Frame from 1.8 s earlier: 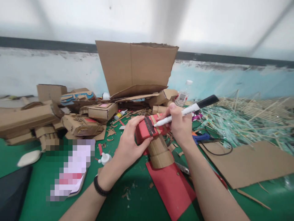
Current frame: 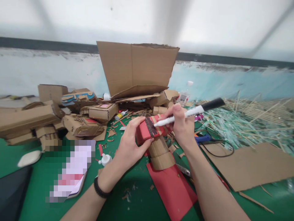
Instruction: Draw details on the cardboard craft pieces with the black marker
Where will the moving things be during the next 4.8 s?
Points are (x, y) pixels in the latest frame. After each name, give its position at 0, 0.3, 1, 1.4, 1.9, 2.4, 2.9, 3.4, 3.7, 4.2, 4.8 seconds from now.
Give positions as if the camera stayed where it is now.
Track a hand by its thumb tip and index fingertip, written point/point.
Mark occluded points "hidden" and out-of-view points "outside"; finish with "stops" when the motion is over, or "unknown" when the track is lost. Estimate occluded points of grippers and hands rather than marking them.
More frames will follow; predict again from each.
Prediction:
white marker with black cap: (188, 114) (186, 126) (193, 114) (191, 122) (188, 123) (189, 123) (190, 123) (190, 122) (188, 124) (192, 122) (194, 125)
right hand: (174, 103)/(164, 121) (156, 114)/(158, 113) (166, 107)/(164, 123) (160, 112)/(161, 123) (158, 113)/(158, 121) (159, 113)/(159, 121) (158, 113)/(158, 121) (157, 114)/(157, 121) (158, 114)/(157, 120) (160, 113)/(159, 123) (159, 116)/(160, 126)

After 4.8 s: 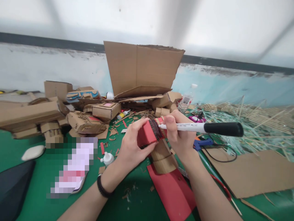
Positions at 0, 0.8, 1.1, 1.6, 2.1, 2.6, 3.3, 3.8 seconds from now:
white marker with black cap: (199, 128) (201, 125) (211, 122) (194, 117) (193, 116) (193, 117) (207, 139) (207, 136)
red striped cardboard craft piece with cylindrical base: (158, 140) (159, 140) (159, 139) (159, 138) (159, 138) (158, 139) (158, 133) (160, 145)
left hand: (154, 141)/(148, 120) (154, 141)/(148, 121) (154, 141)/(148, 121) (154, 139)/(147, 120) (154, 140)/(147, 120) (153, 140)/(147, 120) (150, 135)/(141, 118) (151, 145)/(149, 122)
right hand: (164, 117)/(164, 127) (170, 118)/(167, 130) (182, 114)/(173, 130) (171, 114)/(169, 131) (172, 113)/(169, 131) (170, 114)/(167, 131) (176, 124)/(169, 129) (186, 119)/(187, 110)

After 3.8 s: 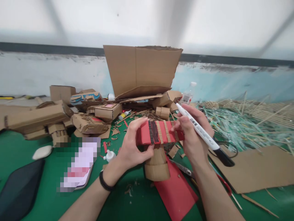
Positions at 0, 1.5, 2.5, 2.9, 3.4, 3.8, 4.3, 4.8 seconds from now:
white marker with black cap: (202, 132) (212, 135) (203, 137) (202, 137) (201, 137) (205, 135) (203, 136) (206, 133)
left hand: (150, 143)/(147, 120) (168, 154)/(151, 121) (166, 151)/(149, 120) stops
right hand: (181, 116)/(183, 108) (175, 119)/(176, 125) (168, 124)/(167, 127) (168, 124)/(167, 126) (167, 124)/(166, 127) (169, 123)/(167, 129) (171, 122)/(167, 127) (174, 121)/(168, 129)

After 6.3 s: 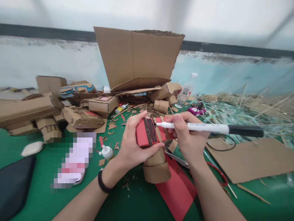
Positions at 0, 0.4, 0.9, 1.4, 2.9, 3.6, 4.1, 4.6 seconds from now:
white marker with black cap: (209, 128) (210, 124) (207, 127) (213, 124) (205, 133) (213, 129) (211, 130) (210, 128)
right hand: (173, 114)/(167, 124) (176, 115)/(170, 130) (173, 114)/(168, 121) (176, 114)/(168, 124) (168, 118)/(164, 122) (174, 116)/(168, 123) (173, 116)/(167, 124) (177, 114)/(169, 123)

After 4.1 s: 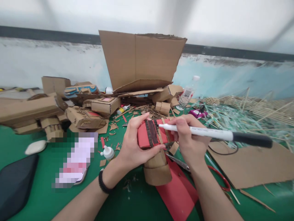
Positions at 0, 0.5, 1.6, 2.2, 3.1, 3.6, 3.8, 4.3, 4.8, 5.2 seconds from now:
white marker with black cap: (213, 133) (212, 131) (212, 126) (212, 127) (210, 127) (210, 126) (210, 126) (211, 126) (212, 126) (214, 125)
right hand: (175, 119)/(169, 126) (179, 116)/(171, 125) (179, 118)/(173, 133) (178, 118)/(172, 133) (179, 119)/(172, 135) (179, 119)/(172, 136) (180, 119)/(172, 137) (180, 119)/(172, 136) (181, 117)/(173, 134) (182, 116)/(173, 132)

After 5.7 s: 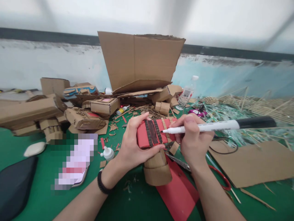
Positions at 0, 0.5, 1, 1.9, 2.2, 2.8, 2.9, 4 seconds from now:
white marker with black cap: (217, 126) (214, 125) (213, 127) (211, 128) (210, 129) (208, 133) (208, 134) (212, 128)
right hand: (185, 113)/(174, 128) (182, 115)/(173, 130) (179, 116)/(172, 131) (177, 117)/(170, 130) (176, 119)/(170, 130) (174, 120)/(167, 126) (173, 121)/(167, 128) (180, 119)/(171, 134)

